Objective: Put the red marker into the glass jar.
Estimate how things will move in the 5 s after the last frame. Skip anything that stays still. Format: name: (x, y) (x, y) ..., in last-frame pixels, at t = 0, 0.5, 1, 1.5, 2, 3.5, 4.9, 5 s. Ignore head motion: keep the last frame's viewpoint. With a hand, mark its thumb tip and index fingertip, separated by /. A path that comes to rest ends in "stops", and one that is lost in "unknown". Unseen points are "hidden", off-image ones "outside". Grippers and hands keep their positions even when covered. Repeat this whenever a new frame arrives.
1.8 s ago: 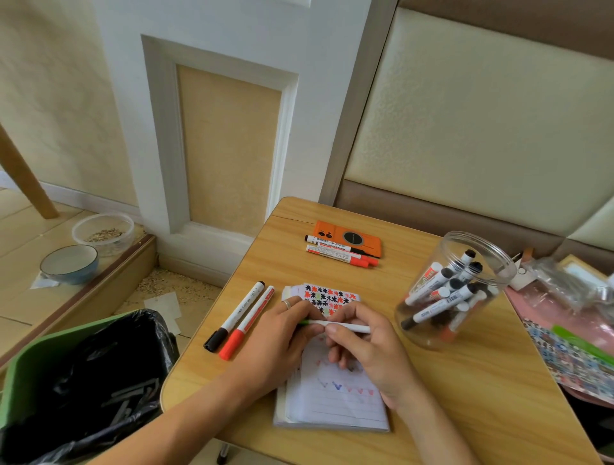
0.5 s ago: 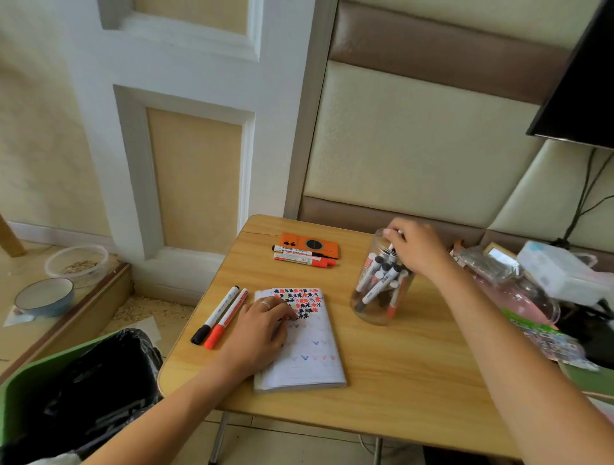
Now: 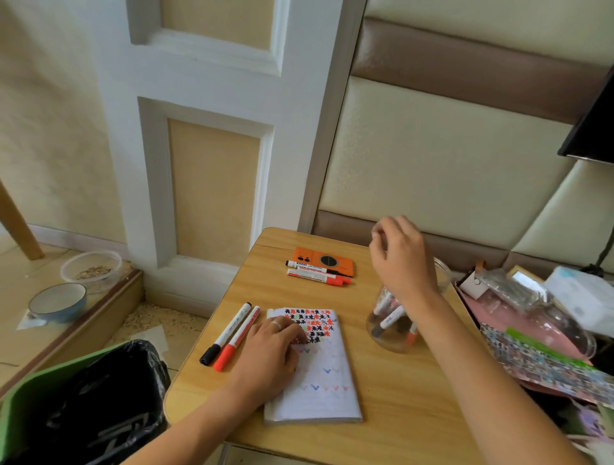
red marker: (324, 274) (311, 270) (320, 268) (331, 318) (315, 337) (341, 312) (358, 320) (360, 321)
left hand: (292, 345)/(307, 338) (294, 340)/(304, 335) (307, 335)/(304, 322) (304, 329)/(300, 338) (309, 331)/(306, 341) (303, 350)/(304, 335) (313, 368)/(330, 342) (313, 367)/(331, 343)
right hand: (380, 233)/(378, 236) (328, 276)/(325, 270) (319, 281)/(322, 277) (345, 308)/(350, 306) (313, 341)/(308, 332) (338, 318)/(335, 306) (330, 325)/(339, 334) (332, 326)/(340, 334)

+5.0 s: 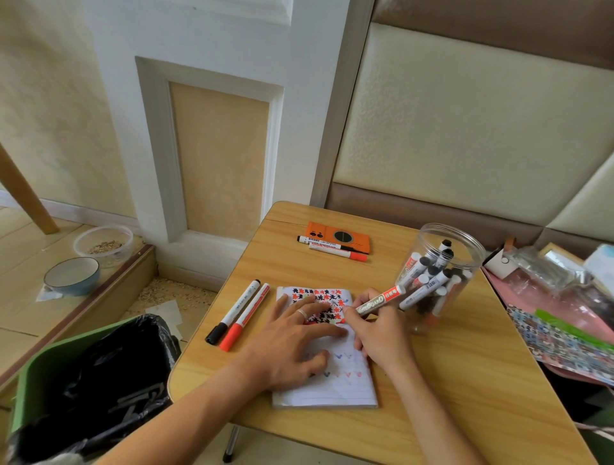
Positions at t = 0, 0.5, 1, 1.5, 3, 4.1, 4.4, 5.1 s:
red marker: (378, 302) (376, 302) (374, 302) (380, 302) (356, 311) (331, 323) (330, 325) (355, 286)
left hand: (326, 351)/(345, 325) (325, 352)/(345, 324) (326, 352)/(345, 324) (327, 352)/(346, 325) (318, 327)/(321, 317) (325, 324)/(319, 317) (325, 324)/(318, 321) (317, 331)/(319, 300)
right hand: (347, 307)/(356, 316) (345, 305)/(354, 314) (342, 304)/(353, 313) (349, 306)/(358, 314) (325, 310)/(332, 317) (326, 323)/(331, 323) (327, 319)/(332, 330) (371, 273)/(376, 261)

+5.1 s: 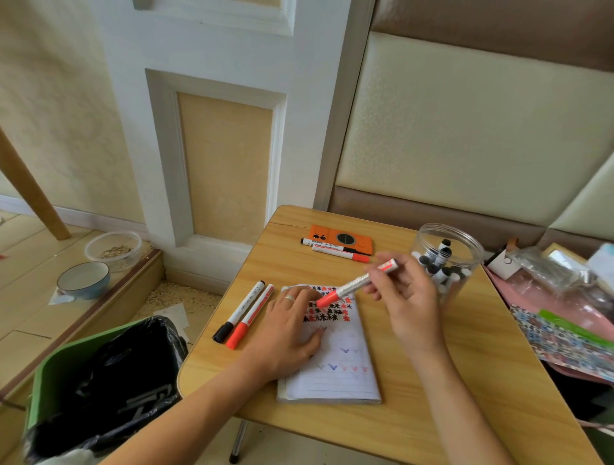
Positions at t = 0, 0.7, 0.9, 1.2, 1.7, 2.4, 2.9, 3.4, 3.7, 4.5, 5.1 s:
red marker: (357, 284) (468, 223) (468, 223) hidden hidden hidden hidden hidden hidden hidden hidden
red marker: (341, 253) (341, 253) (341, 253) (341, 253) (341, 253) (335, 254) (333, 266) (350, 298) (341, 314) (335, 321) (365, 287)
left hand: (321, 329)/(323, 299) (324, 332)/(332, 310) (323, 331)/(332, 312) (323, 331)/(331, 312) (317, 326)/(329, 313) (318, 324)/(329, 312) (320, 311)/(317, 299) (317, 308)/(315, 314) (316, 310)/(308, 323) (310, 316)/(309, 325) (308, 315)/(310, 305)
right hand: (372, 271)/(376, 259) (468, 197)/(465, 183) (468, 197)/(468, 186) (452, 229)/(452, 238) (399, 230)/(393, 236) (352, 259)/(352, 246) (333, 283)/(337, 283) (355, 292)/(363, 287) (337, 309)/(338, 307) (321, 324)/(327, 316) (366, 290)/(362, 281)

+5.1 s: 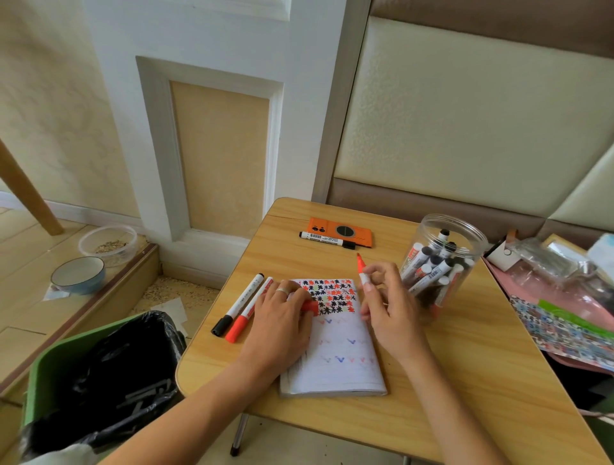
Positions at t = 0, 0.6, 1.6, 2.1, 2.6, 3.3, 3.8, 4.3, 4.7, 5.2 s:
red marker: (366, 279) (351, 290) (342, 302) (340, 304) (340, 304) (336, 306) (359, 294) (347, 294) (329, 292) (320, 297)
left hand: (308, 308)/(310, 299) (296, 306)/(311, 287) (303, 299)/(308, 261) (301, 302)/(307, 271) (302, 302)/(308, 273) (299, 299)/(305, 291) (309, 295)/(310, 284) (317, 301)/(318, 294) (312, 289)/(312, 286) (318, 302)/(316, 290)
right hand: (367, 283)/(363, 274) (333, 292)/(332, 298) (321, 303)/(326, 310) (319, 308)/(325, 314) (321, 309)/(326, 314) (315, 307)/(320, 316) (336, 288)/(338, 293) (332, 285)/(324, 292) (345, 289)/(342, 288) (323, 304)/(324, 295)

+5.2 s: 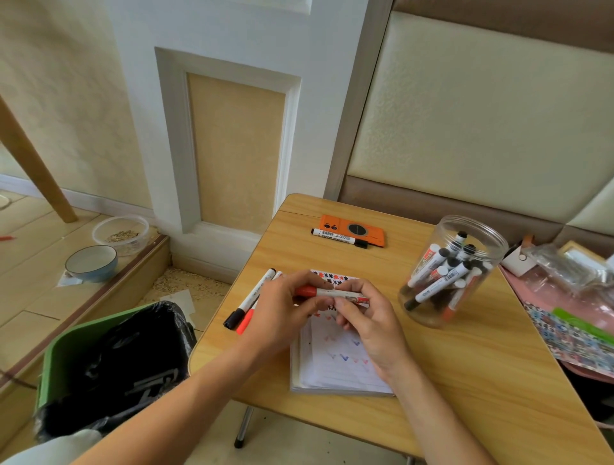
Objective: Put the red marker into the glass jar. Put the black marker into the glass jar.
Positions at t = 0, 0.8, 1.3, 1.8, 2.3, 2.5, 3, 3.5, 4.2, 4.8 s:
red marker: (333, 294) (348, 288) (509, 198) (494, 226) (483, 247) stops
black marker: (340, 238) (340, 238) (340, 238) (340, 238) (334, 235) (333, 235) (332, 231) (352, 284) (339, 309) (341, 309)
left hand: (332, 300)/(330, 287) (337, 302)/(331, 280) (321, 317)/(320, 296) (319, 316)/(322, 290) (321, 315)/(324, 288) (321, 316)/(323, 288) (321, 317)/(320, 293) (325, 304)/(317, 304) (327, 302)/(322, 310) (322, 299)/(318, 308)
right hand: (336, 301)/(337, 293) (361, 280)/(361, 273) (525, 175)/(527, 165) (486, 210)/(481, 212) (347, 240)/(342, 230) (351, 237)/(346, 227) (344, 243)/(343, 237) (340, 297)/(347, 283) (335, 312)/(334, 305) (334, 311)/(335, 301)

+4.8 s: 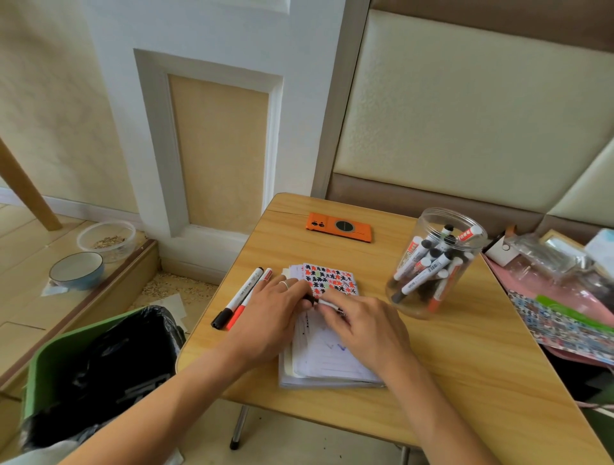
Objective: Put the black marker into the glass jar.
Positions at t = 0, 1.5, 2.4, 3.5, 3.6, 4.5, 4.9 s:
black marker: (327, 304) (329, 304) (357, 294) (351, 300) stops
black marker cap: (310, 299) (301, 265) stops
left hand: (309, 294)/(306, 304) (305, 304)/(305, 279) (308, 333)/(303, 289) stops
right hand: (320, 306)/(322, 297) (330, 304)/(325, 294) (332, 293)/(332, 296) (323, 303)/(329, 309) stops

